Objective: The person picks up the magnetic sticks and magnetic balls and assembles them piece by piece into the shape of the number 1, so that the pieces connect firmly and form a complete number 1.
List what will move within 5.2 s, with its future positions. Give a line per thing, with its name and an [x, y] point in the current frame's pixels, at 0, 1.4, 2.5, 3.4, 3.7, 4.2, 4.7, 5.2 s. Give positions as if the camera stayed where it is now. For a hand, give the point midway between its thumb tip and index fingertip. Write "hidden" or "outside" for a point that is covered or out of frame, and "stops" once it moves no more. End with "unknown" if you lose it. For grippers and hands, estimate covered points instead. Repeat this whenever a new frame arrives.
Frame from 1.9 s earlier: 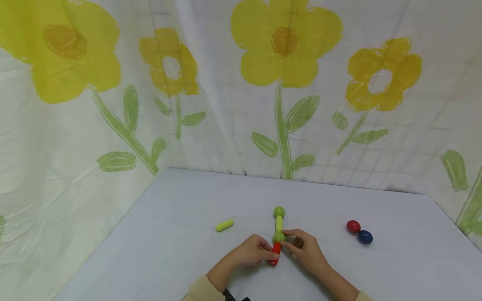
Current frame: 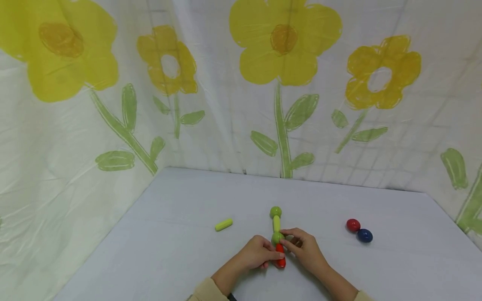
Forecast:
right hand: [276, 237] [315, 217] [368, 221] [365, 234] [364, 235] [364, 235] [368, 237] [366, 240]

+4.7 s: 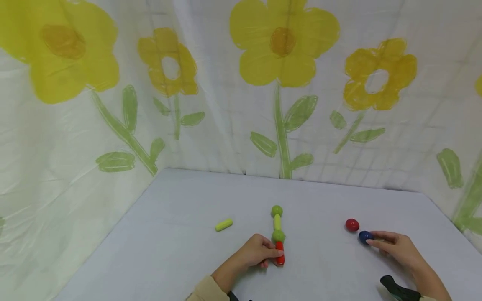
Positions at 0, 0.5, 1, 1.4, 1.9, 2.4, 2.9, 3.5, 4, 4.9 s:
blue magnetic ball: [366, 237] [364, 240] [353, 247] [339, 251] [319, 257] [308, 261] [292, 270] [283, 272] stops
right hand: [366, 236] [364, 239] [353, 248] [338, 252] [317, 257] [306, 262] [289, 269] [281, 272] stops

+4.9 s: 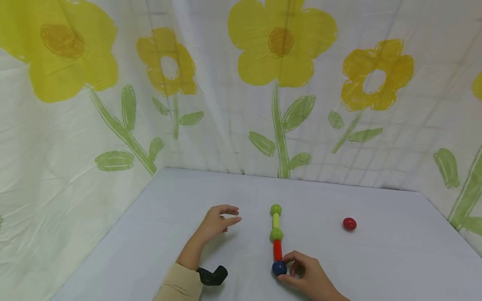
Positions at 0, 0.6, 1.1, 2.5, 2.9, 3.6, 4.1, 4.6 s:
yellow-green stick with two green balls: [276, 222] [276, 222] [276, 222] [276, 219] [276, 215] [275, 210] stops
red magnetic stick: [278, 250] [278, 250] [278, 250] [278, 246] [277, 242] [276, 234] stops
blue magnetic ball: [279, 268] [280, 269] [280, 269] [281, 263] [280, 259] [277, 249] stops
yellow-green magnetic stick: [222, 224] [222, 224] [223, 223] [225, 220] [232, 223] [247, 234] [257, 247] [262, 257]
left hand: [236, 215] [223, 219] [221, 223] [223, 221] [230, 223] [246, 235] [256, 248] [261, 257]
right hand: [276, 268] [277, 269] [277, 268] [278, 265] [277, 259] [275, 250] stops

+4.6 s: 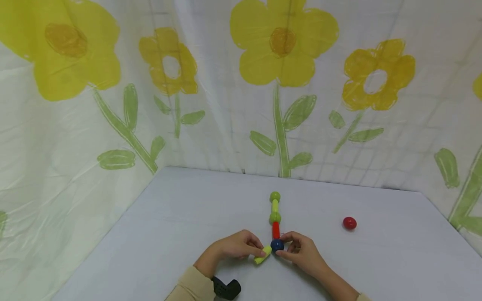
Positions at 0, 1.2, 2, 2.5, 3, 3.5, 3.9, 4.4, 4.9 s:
yellow-green magnetic stick: [263, 255] [268, 261] [275, 264] stops
left hand: [261, 255] [266, 261] [272, 265] [277, 267] stops
right hand: [274, 246] [275, 246] [276, 245] [276, 245] [276, 245] [275, 246] [275, 246] [305, 222] [343, 212]

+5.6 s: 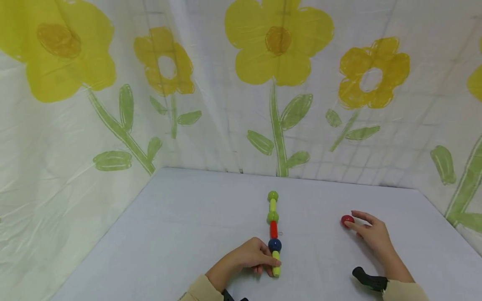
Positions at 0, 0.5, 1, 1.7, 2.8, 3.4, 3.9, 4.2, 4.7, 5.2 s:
red magnetic ball: [347, 221] [347, 220] [347, 221] [342, 231] [320, 253] [306, 262] [291, 277] [280, 288] [276, 283] hidden
right hand: [346, 217] [345, 220] [344, 220] [340, 231] [316, 254] [301, 263] [286, 277] [276, 285] [272, 284] unknown

